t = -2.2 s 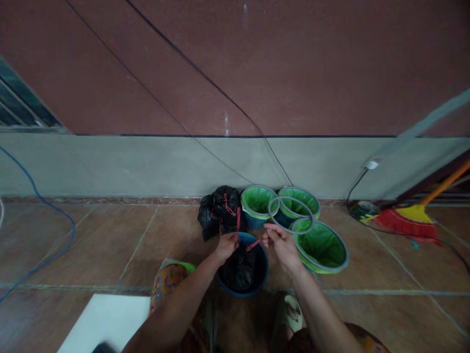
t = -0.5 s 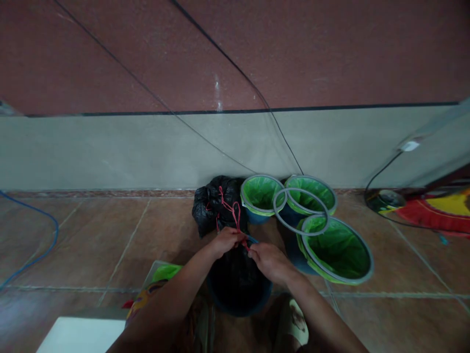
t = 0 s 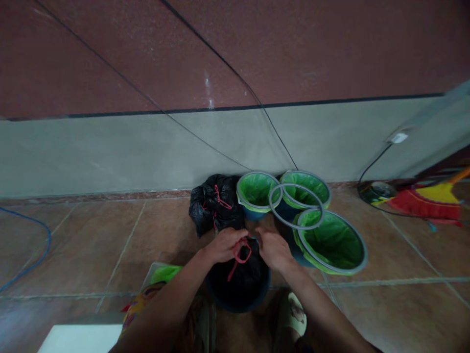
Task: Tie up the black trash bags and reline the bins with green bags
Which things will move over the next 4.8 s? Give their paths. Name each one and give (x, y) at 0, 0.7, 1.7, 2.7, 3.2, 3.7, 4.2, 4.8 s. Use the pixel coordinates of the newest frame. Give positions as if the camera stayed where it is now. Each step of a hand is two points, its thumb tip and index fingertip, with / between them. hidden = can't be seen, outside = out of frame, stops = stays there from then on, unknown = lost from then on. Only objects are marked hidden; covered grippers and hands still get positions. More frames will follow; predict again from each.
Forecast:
left hand: (247, 248)/(254, 242) (250, 239)/(255, 235) (241, 234)/(238, 243) (241, 225)/(238, 238) (252, 246)/(250, 250) (251, 238)/(246, 242) (245, 244)/(243, 242) (241, 241)/(244, 237)
right hand: (260, 239)/(253, 236) (245, 242)/(244, 242) (262, 242)/(260, 250) (263, 247)/(263, 256) (246, 233)/(249, 245) (244, 244)/(241, 248) (247, 248)/(248, 254) (252, 243)/(247, 246)

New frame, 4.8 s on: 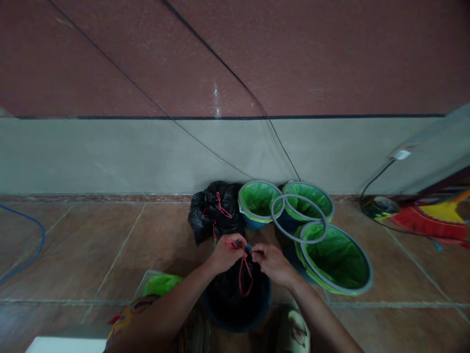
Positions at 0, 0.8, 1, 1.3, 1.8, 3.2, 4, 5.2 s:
black trash bag with red drawstring: (237, 282) (238, 282) (237, 281) (237, 281) (239, 281) (210, 255) (212, 186) (207, 196)
left hand: (243, 253)/(247, 249) (252, 251)/(247, 250) (251, 249)/(248, 252) (244, 246)/(243, 250) (246, 242)/(241, 247) (222, 264)/(215, 209) (211, 198)/(202, 176) (191, 216)/(184, 200)
right hand: (254, 255)/(248, 258) (251, 252)/(248, 259) (254, 251)/(252, 258) (258, 253)/(257, 260) (258, 255)/(257, 265) unknown

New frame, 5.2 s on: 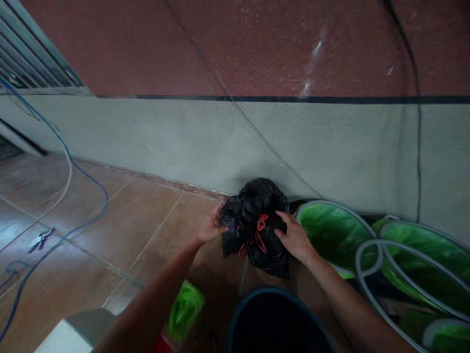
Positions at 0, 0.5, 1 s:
green bin liner bag: (184, 309) (160, 318) (162, 312)
left hand: (229, 228)/(224, 203) (188, 333)/(190, 319) (202, 320)/(195, 323)
right hand: (278, 229)/(276, 212) (217, 291)/(214, 285) (216, 319)/(215, 316)

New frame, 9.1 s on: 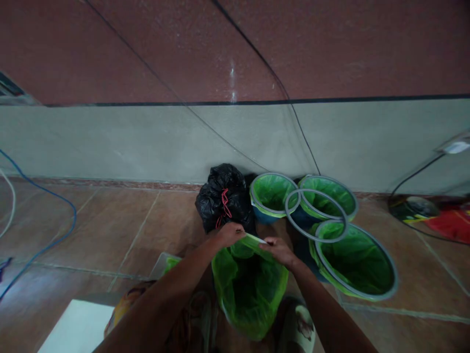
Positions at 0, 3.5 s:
left hand: (245, 235)/(246, 238) (216, 296)/(211, 302)
right hand: (260, 245)/(262, 251) (274, 315)/(270, 314)

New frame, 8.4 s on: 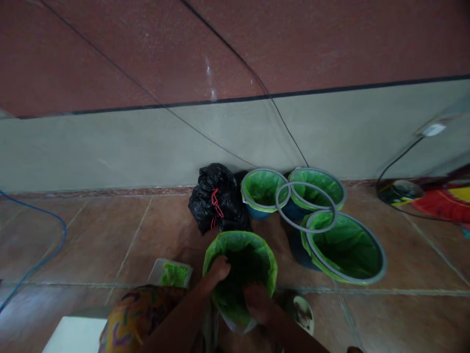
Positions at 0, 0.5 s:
left hand: (233, 261)/(236, 265) (221, 310)/(225, 310)
right hand: (248, 298)/(243, 296) (258, 311)/(254, 307)

